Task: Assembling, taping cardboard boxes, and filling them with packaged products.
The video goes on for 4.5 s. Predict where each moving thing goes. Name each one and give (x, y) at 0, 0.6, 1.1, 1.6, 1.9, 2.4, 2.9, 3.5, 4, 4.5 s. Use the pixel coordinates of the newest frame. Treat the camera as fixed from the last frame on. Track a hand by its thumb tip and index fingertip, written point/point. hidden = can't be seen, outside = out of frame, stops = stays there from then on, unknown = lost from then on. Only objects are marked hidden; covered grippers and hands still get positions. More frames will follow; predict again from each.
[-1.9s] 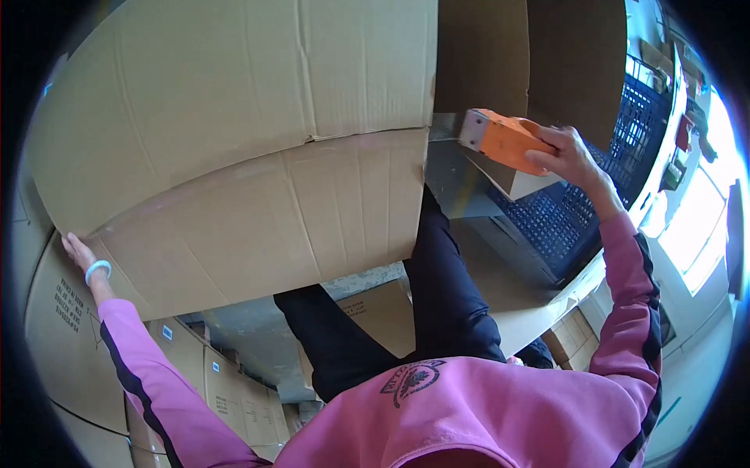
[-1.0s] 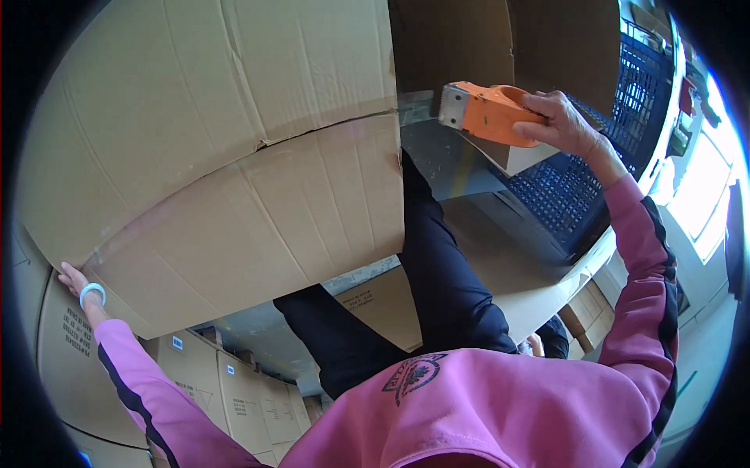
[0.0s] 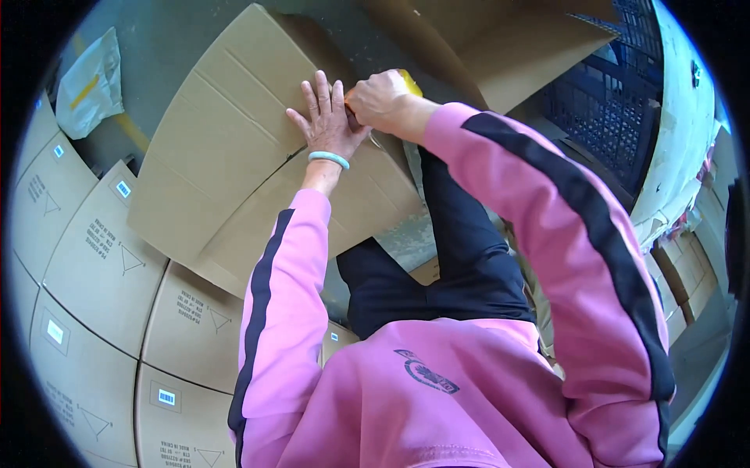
orange tape dispenser: (381, 96) (366, 94) (374, 92) (441, 115) (679, 140) (691, 141) (678, 156) stops
large brown cardboard box: (264, 164) (258, 154) (258, 150) (286, 145) (297, 142) (257, 177) (297, 164) (297, 149) (322, 126) (303, 138)
left hand: (370, 127)/(341, 82) (343, 113)/(333, 104) (334, 103)/(329, 101) (322, 104)/(307, 80) (324, 113)/(322, 93) (387, 123)/(377, 85) (224, 225)/(202, 242) (186, 220)/(194, 219) (192, 226)/(202, 221) (198, 214)/(192, 216)
right hand: (366, 110)/(369, 106) (368, 104)/(380, 97) (343, 107)/(347, 104) (406, 123)/(420, 119) (652, 144)/(653, 142) (697, 140)/(701, 150) (411, 82)/(429, 54) (422, 18)/outside (273, 144)/(238, 120) (479, 5)/(488, 5)

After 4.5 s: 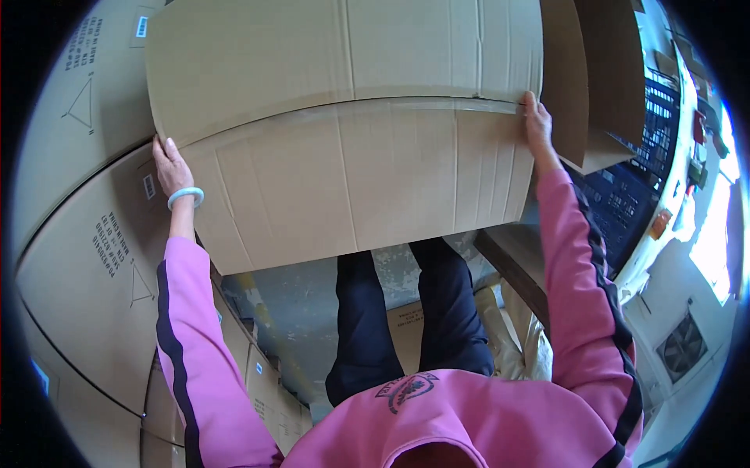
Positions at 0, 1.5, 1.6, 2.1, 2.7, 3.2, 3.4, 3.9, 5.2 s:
large brown cardboard box: (346, 117) (321, 59) (322, 32) (324, 88) (328, 149) (343, 123) (357, 94) (350, 107) (297, 139)
left hand: (164, 139)/(153, 141) (206, 233)/(200, 233) (260, 214)/(225, 212) (340, 216)/(315, 193) (311, 216)/(314, 220) (271, 206)/(268, 207) (233, 157)/(231, 167) (254, 186)/(269, 186) (253, 286)/(272, 274)
right hand: (525, 95)/(525, 99) (557, 28)/(582, 18) outside (327, 168)/(314, 137) (475, 109)/(501, 93) (492, 164)/(492, 161) (477, 188)/(479, 183) (398, 200)/(396, 230) (351, 87)/(365, 65)

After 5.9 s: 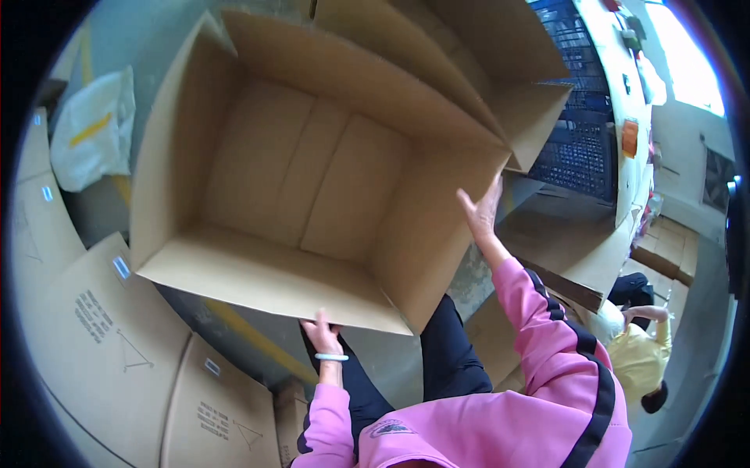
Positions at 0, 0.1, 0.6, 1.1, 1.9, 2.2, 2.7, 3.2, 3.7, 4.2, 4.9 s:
large brown cardboard box: (316, 187) (295, 185) (208, 150) hidden hidden hidden hidden hidden hidden hidden hidden
left hand: (314, 309)/(310, 304) (290, 298)/(289, 298) (179, 274)/(178, 270) (47, 209)/(55, 196) unknown
right hand: (463, 192)/(496, 171) (432, 198)/(459, 185) (301, 119)/(311, 132) unknown

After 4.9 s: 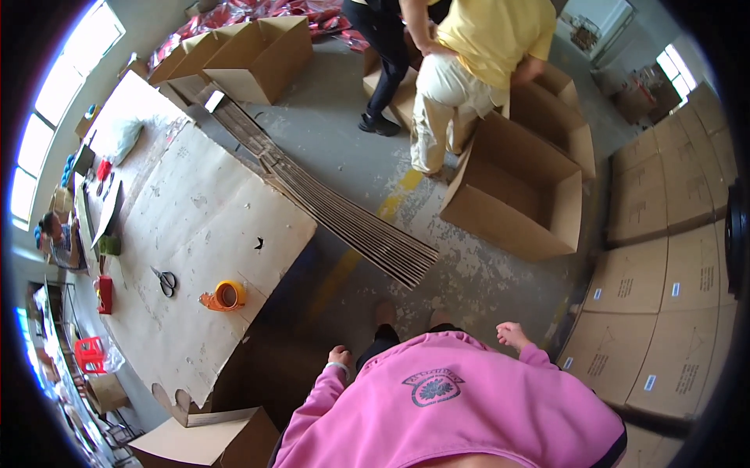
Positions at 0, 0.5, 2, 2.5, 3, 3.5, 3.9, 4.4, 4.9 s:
flattened cardboard box: (340, 197) (340, 197) (340, 197) (340, 197) (354, 168) (359, 168) (364, 170) (377, 206) (350, 216)
left hand: (347, 352)/(345, 345) (310, 310)/(291, 302) (284, 341)/(272, 352) (401, 337)/(380, 323) (475, 261)/(465, 235) (456, 243)/(445, 221) (442, 247)/(431, 231) (394, 252)/(385, 236) (479, 219)/(480, 229)
right hand: (500, 329)/(497, 329) (505, 339)/(503, 338) (441, 197)/(436, 191) (437, 201)/(432, 198) (423, 201)/(426, 203) (413, 183)/(405, 181) (409, 196)/(415, 194) (502, 281)/(498, 277) (505, 312)/(504, 305)

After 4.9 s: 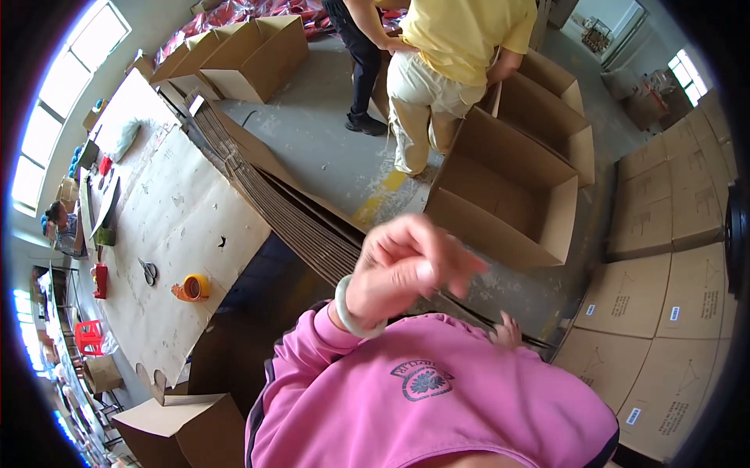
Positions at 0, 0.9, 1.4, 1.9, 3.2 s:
flattened cardboard box: (346, 222) (451, 279) (430, 317) (456, 328) (532, 370)
left hand: (431, 261)/(434, 270) (362, 456)/outside (461, 465)/outside (538, 467)/outside (372, 268)/(366, 271)
right hand: (495, 333)/(495, 326) (511, 348)/(515, 350) (444, 441)/(444, 441) outside (509, 425)/(527, 424)

